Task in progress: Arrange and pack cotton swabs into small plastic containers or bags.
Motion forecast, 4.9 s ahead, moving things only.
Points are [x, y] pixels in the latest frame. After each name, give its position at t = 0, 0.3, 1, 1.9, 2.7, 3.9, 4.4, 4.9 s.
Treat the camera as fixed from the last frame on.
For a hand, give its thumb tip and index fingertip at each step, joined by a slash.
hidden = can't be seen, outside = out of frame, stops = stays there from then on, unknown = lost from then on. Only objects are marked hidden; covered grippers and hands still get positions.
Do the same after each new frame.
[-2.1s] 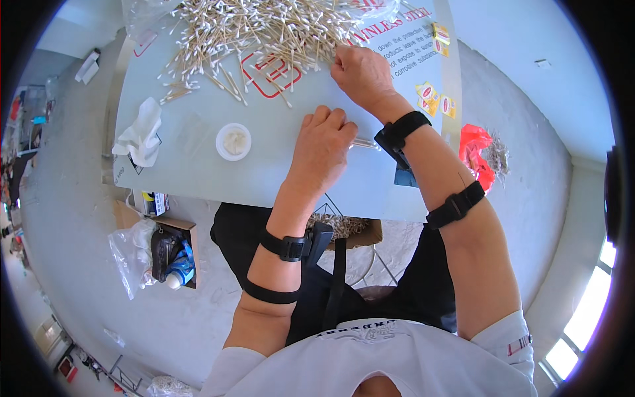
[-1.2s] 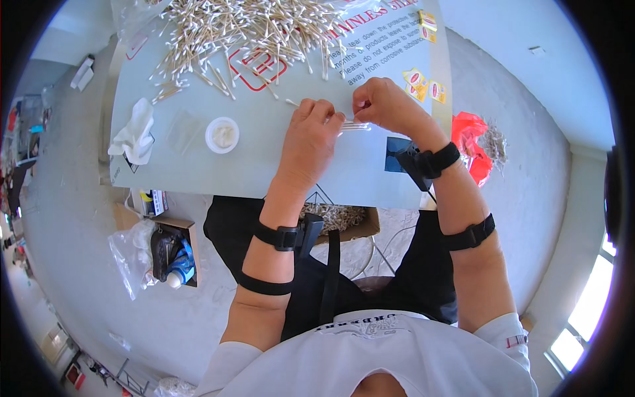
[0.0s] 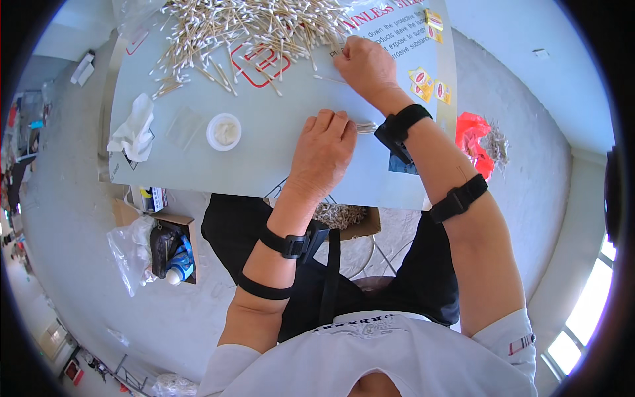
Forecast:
small bunch of wooden cotton swabs: [363, 127] [374, 136] stops
left hand: [344, 141]/[350, 126] [349, 146]/[358, 136] [347, 121]/[333, 85] [358, 120]/[343, 81] [330, 123]/[333, 115] [350, 118]/[348, 81] [352, 129]/[359, 107] [355, 133]/[358, 111]
right hand: [335, 56]/[351, 56] [374, 88]/[378, 79] [377, 87]/[377, 89] [380, 90]/[381, 90] [387, 114]/[389, 110] [373, 110]/[376, 102] [365, 84]/[370, 80] [354, 54]/[362, 50]

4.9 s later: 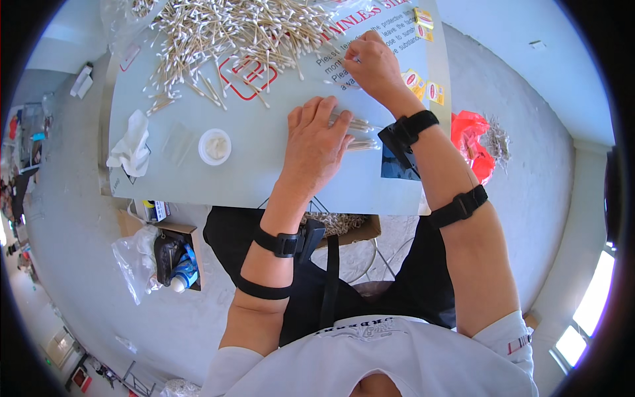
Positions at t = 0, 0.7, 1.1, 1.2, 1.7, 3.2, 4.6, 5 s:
small bunch of wooden cotton swabs: [361, 144] [361, 144] [378, 147] [389, 149] [427, 167] [418, 177] [448, 177] [466, 187]
clear swab packet with yellow label: [456, 169] [456, 169] [456, 169] [456, 169] [456, 169] [456, 169] [434, 162] [432, 161]
left hand: [347, 140]/[348, 118] [353, 133]/[345, 97] [340, 117]/[330, 92] [355, 115]/[345, 92] [396, 170]/[386, 127] [387, 178]/[384, 134] [417, 177]/[415, 138] [423, 152]/[400, 116]
right hand: [343, 59]/[351, 55] [360, 102]/[359, 96] [379, 109]/[375, 94] [378, 110]/[374, 93] [423, 130]/[413, 111] [389, 168]/[393, 140] [437, 155]/[442, 133] [450, 147]/[434, 146]

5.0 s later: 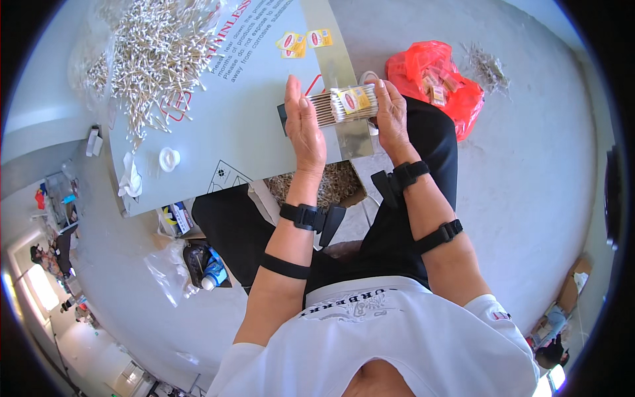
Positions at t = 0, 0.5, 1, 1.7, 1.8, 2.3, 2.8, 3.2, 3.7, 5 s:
small bunch of wooden cotton swabs: [322, 109] [329, 105] [335, 105] hidden hidden hidden hidden hidden hidden hidden
clear swab packet with yellow label: [354, 102] [351, 102] [355, 102] [354, 101] [355, 102] [355, 103] [358, 103] [365, 96] [425, 97] [315, 140]
left hand: [308, 98]/[291, 76] [311, 95]/[300, 76] [320, 97]/[311, 78] [328, 96]/[322, 78] [327, 95]/[326, 77] [310, 86]/[331, 90] [348, 100]/[339, 88] [352, 97]/[346, 84] [397, 101]/[400, 88] [307, 136]/[305, 130]
right hand: [378, 81]/[363, 87] [371, 85]/[367, 86] [371, 87]/[366, 91] [356, 115]/[348, 88] [354, 115]/[346, 88] [358, 116]/[353, 92] [360, 119]/[352, 88] [376, 113]/[364, 72] [425, 91]/[421, 86] [322, 131]/[321, 124]

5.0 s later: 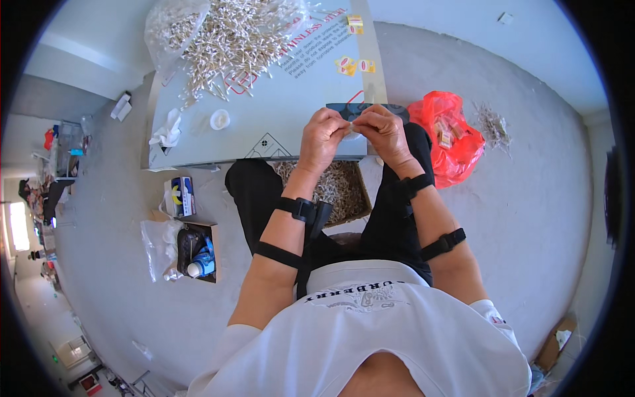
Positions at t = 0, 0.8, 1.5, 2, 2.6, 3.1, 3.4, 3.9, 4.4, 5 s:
left hand: [345, 130]/[346, 124] [346, 126]/[342, 129] [342, 128]/[338, 129] [343, 130]/[342, 126] [346, 140]/[346, 134] [340, 132]/[338, 127] [343, 132]/[342, 128] [351, 131]/[349, 126] [355, 133]/[353, 130] [322, 137]/[322, 134]

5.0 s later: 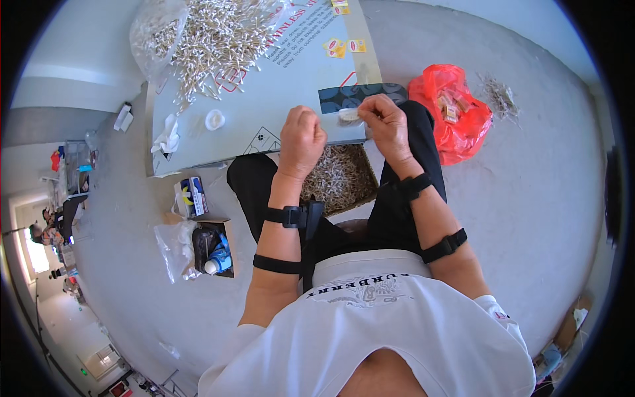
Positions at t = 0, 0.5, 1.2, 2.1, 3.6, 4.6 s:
clear swab packet with yellow label: [349, 116] [350, 119] [349, 119] [362, 126] [366, 171] [374, 161]
left hand: [317, 125]/[316, 122] [341, 117]/[340, 110] [337, 112]/[338, 113] [350, 116]/[349, 116] [397, 186]/[386, 158] [391, 177]/[390, 150]
right hand: [359, 112]/[362, 110] [358, 116]/[361, 114] [358, 114]/[360, 114] [364, 116]/[369, 115] [371, 175]/[367, 154] [379, 163]/[377, 141]

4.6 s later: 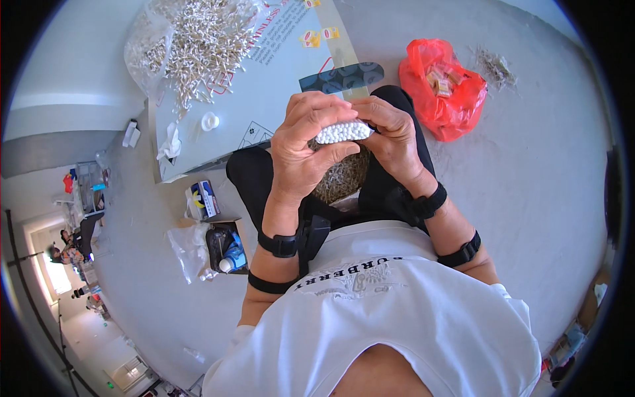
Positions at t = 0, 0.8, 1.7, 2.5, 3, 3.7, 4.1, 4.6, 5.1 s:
clear swab packet with yellow label: [343, 132] [342, 123] [360, 128] [378, 135] [363, 130] [344, 118] [348, 121] [360, 121] [348, 108]
left hand: [359, 144]/[351, 116] [360, 133]/[348, 111] [366, 137]/[361, 125] [378, 142]/[380, 132] [378, 138]/[370, 115] [362, 123]/[354, 108] [357, 123]/[358, 112] [372, 128]/[368, 106] [365, 116]/[356, 93]
right hand: [354, 135]/[345, 114] [345, 132]/[342, 115] [351, 135]/[354, 116] [365, 110]/[347, 118] [356, 115]/[340, 121] [361, 110]/[349, 111] [360, 112]/[353, 113] [365, 108]/[350, 106] [372, 105]/[358, 105]

